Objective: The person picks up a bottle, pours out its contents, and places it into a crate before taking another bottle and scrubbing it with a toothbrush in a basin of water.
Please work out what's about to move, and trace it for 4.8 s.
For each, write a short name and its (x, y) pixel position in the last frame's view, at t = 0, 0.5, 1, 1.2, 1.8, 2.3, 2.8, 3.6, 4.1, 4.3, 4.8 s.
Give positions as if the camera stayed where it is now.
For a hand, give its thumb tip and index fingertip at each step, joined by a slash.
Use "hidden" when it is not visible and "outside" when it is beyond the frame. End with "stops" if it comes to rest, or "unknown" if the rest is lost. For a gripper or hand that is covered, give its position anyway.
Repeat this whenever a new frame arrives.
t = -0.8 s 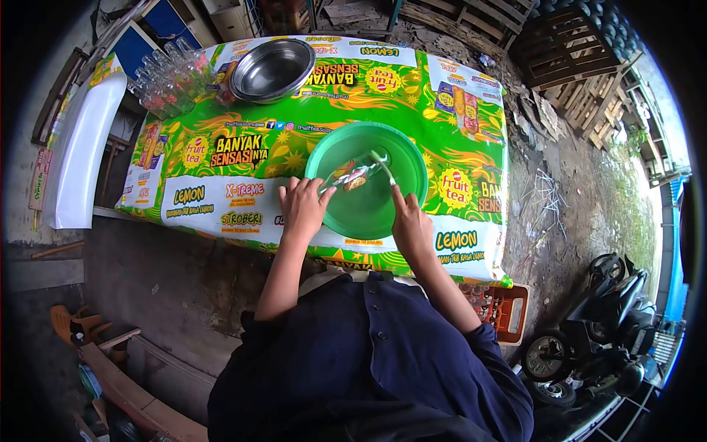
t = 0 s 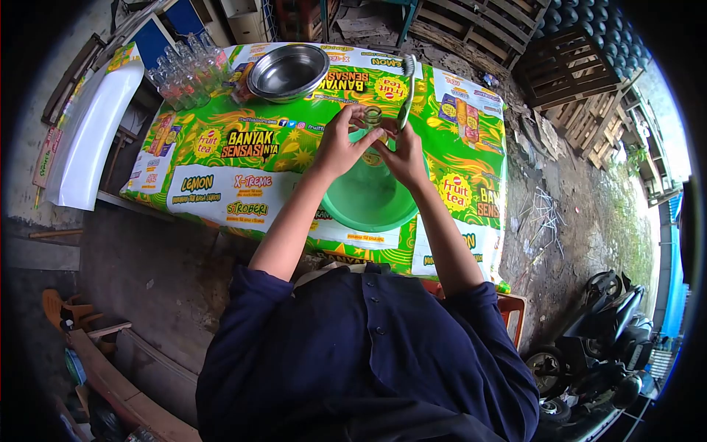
clear glass bottle with label: (369, 122) (365, 149) (350, 173) (354, 176) (356, 178) (357, 182) (358, 181) (355, 180) (360, 183) stops
green and white toothbrush: (408, 96) (429, 102) (413, 173) (408, 184) (383, 170) (373, 178) (384, 172) (376, 179) (380, 180) (401, 171) (397, 171)
left hand: (380, 135)/(366, 110) (359, 188)/(342, 160) (346, 196)/(328, 174) (348, 194)/(334, 168) (351, 196)/(335, 176) (351, 199)/(335, 179) (348, 201)/(341, 178) stops
right hand: (371, 141)/(384, 123) (385, 132)/(397, 131) (424, 202)/(424, 184) (419, 206)/(420, 194) (396, 203)/(393, 182) (392, 216)/(387, 191) (402, 206)/(394, 183) (394, 213)/(388, 190) (400, 220)/(394, 192) (408, 194)/(407, 176) (408, 198)/(404, 179)

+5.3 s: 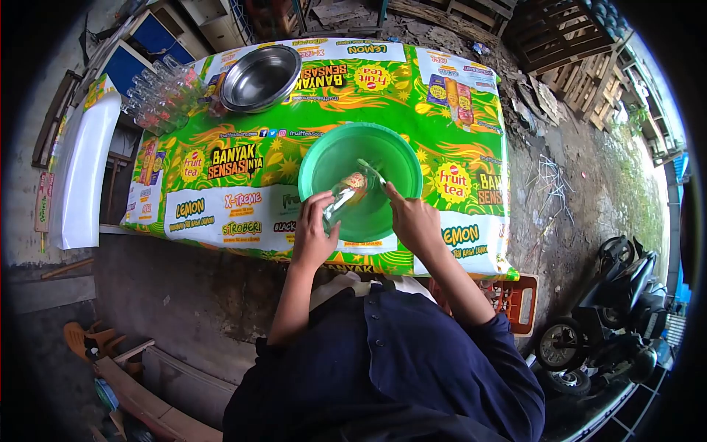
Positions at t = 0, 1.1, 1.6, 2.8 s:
green and white toothbrush: (378, 176) (368, 193) (366, 191) (388, 173)
right hand: (395, 205)/(389, 185) (391, 227)/(384, 203) (389, 227)/(380, 203) (397, 197)/(393, 178)

